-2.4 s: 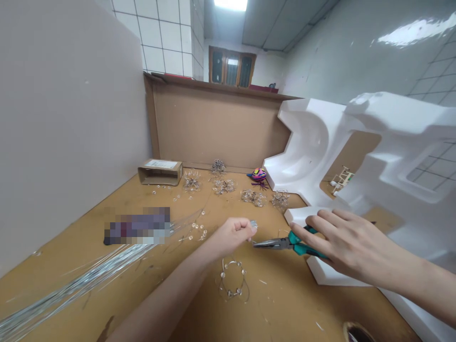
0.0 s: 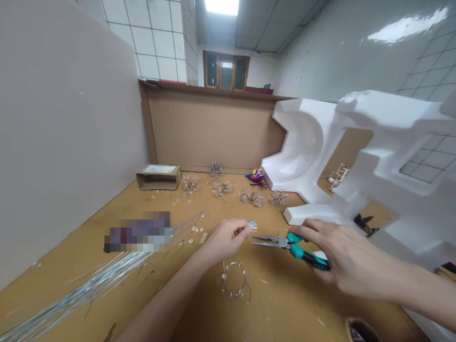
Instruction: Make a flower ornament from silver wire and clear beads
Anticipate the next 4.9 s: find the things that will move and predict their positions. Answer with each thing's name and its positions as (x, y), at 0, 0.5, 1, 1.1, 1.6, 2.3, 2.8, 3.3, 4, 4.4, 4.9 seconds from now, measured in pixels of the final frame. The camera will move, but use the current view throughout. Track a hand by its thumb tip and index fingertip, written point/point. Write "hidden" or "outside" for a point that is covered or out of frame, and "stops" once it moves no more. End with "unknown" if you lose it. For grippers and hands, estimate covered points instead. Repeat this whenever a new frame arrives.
silver wire ring with clear beads: (234, 279) (234, 279) (234, 279) (234, 279) (234, 279) (234, 279) (234, 279) (234, 289) (232, 293) (227, 291) (226, 272)
short silver wire piece: (249, 234) (252, 231) (269, 250) (271, 255) (277, 270) (236, 253) (240, 261) (239, 266) (242, 264) (241, 256) (232, 258)
left hand: (251, 228)/(245, 241) (252, 228)/(248, 239) (263, 251)/(257, 259) (269, 257)/(261, 265) (258, 263)/(253, 258) (229, 256)/(228, 262) (233, 260)/(233, 266) (234, 259)/(236, 267) (239, 270)/(244, 256) (237, 259)/(241, 259) (224, 243)/(227, 246)

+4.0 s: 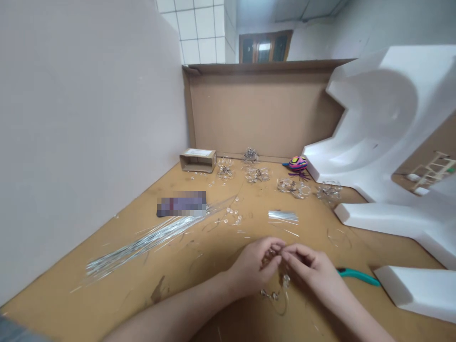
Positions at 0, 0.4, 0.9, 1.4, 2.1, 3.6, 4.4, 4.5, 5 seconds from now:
teal-handled needle-nose pliers: (338, 276) (338, 276) (338, 276) (338, 276) (338, 276) (338, 276) (333, 281) (332, 281) (348, 292)
silver wire ring with clear beads: (274, 281) (268, 277) (267, 256) (279, 258) (286, 258) (270, 274) (269, 283) (269, 284) (269, 293)
short silver wire piece: (281, 253) (281, 245) (270, 245) hidden hidden hidden hidden hidden hidden
left hand: (278, 259)/(285, 246) (275, 247)/(279, 248) (261, 226)/(263, 231) (263, 230)/(268, 236) (276, 252)/(281, 252) (272, 239)/(272, 252) (275, 242)/(276, 258) (274, 242)/(277, 258) (277, 246)/(276, 265)
right hand: (281, 254)/(278, 260) (285, 243)/(280, 244) (274, 251)/(270, 261) (286, 251)/(274, 247) (298, 258)/(286, 249) (285, 262)/(276, 259) (357, 325)/(332, 264) (360, 324)/(331, 264) (387, 331)/(357, 305)

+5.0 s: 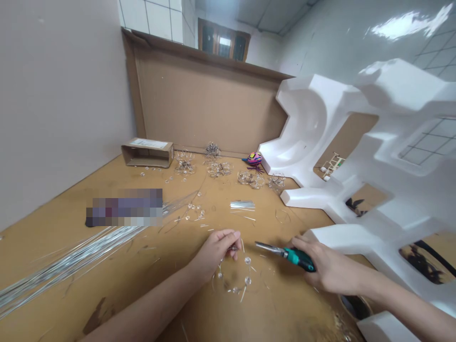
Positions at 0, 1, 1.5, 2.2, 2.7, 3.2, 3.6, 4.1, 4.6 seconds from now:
teal-handled needle-nose pliers: (290, 255) (286, 261) (284, 265) (291, 257) (293, 258) (282, 262) (278, 260) stops
silver wire ring with clear beads: (234, 273) (236, 273) (237, 271) (245, 249) (242, 261) stops
left hand: (240, 232)/(239, 249) (241, 235)/(241, 252) (242, 234)/(241, 252) (238, 228)/(239, 235) (244, 238)/(245, 241) (243, 237)/(241, 236) (244, 237)/(241, 237) (243, 239)/(237, 240) (244, 240)/(238, 240)

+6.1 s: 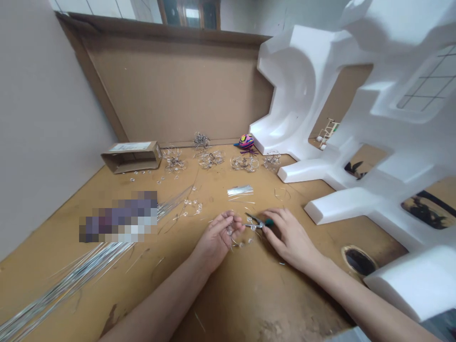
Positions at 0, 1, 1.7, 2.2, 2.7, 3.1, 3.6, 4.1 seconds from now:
teal-handled needle-nose pliers: (266, 225) (272, 233) stops
silver wire ring with clear beads: (241, 233) (244, 225) (245, 232) (242, 234) (239, 238) (239, 243) (241, 249) (239, 254)
left hand: (234, 218)/(233, 214) (233, 215)/(231, 221) (232, 215)/(235, 221) (230, 213)/(229, 221) (232, 214)/(229, 225) (238, 217)/(233, 228) (240, 220)/(236, 229) (241, 226)/(239, 233)
right hand: (267, 227)/(261, 216) (249, 211)/(242, 216) (252, 220)/(244, 212) (250, 218)/(246, 216) (249, 222)/(246, 218) (248, 224)/(245, 224) (250, 197)/(249, 201) (247, 200)/(248, 201)

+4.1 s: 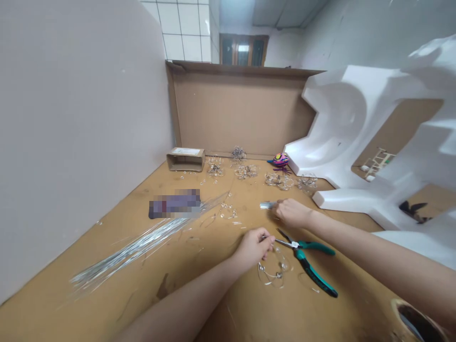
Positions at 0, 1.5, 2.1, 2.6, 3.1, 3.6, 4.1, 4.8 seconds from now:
short silver wire piece: hidden (271, 195) (275, 213) (273, 230) (276, 228) (274, 225) (273, 232) (274, 236)
left hand: (275, 238)/(272, 245) (274, 242)/(274, 249) (270, 227)/(275, 222) (269, 233)/(267, 241) (275, 227)/(270, 231) (273, 225)/(267, 229) (277, 230)/(270, 232) (278, 232)/(272, 235)
right hand: (280, 215)/(280, 217) (269, 197)/(270, 199) (280, 226)/(270, 211) (285, 237)/(279, 240) (283, 233)/(279, 233) (278, 232)/(277, 232) (274, 235)/(274, 236) (312, 274)/(307, 245)

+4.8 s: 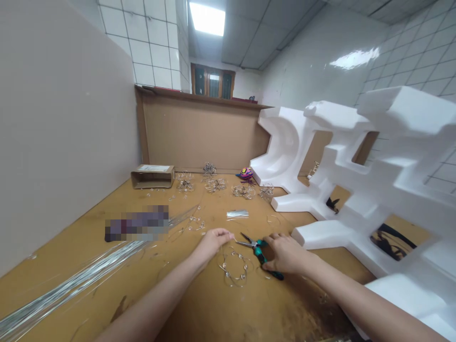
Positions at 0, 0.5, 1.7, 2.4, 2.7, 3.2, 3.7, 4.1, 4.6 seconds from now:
teal-handled needle-nose pliers: (259, 248) (259, 241) (263, 233) (266, 238) (271, 235) (273, 226) (260, 234) (259, 233) (264, 240)
right hand: (264, 264)/(262, 242) (268, 250)/(265, 241) (271, 225)/(265, 223) (283, 242)/(274, 239) (290, 239)/(281, 238) (287, 230)/(274, 225) (272, 228)/(260, 223) (271, 228)/(260, 224) (281, 247)/(273, 246)

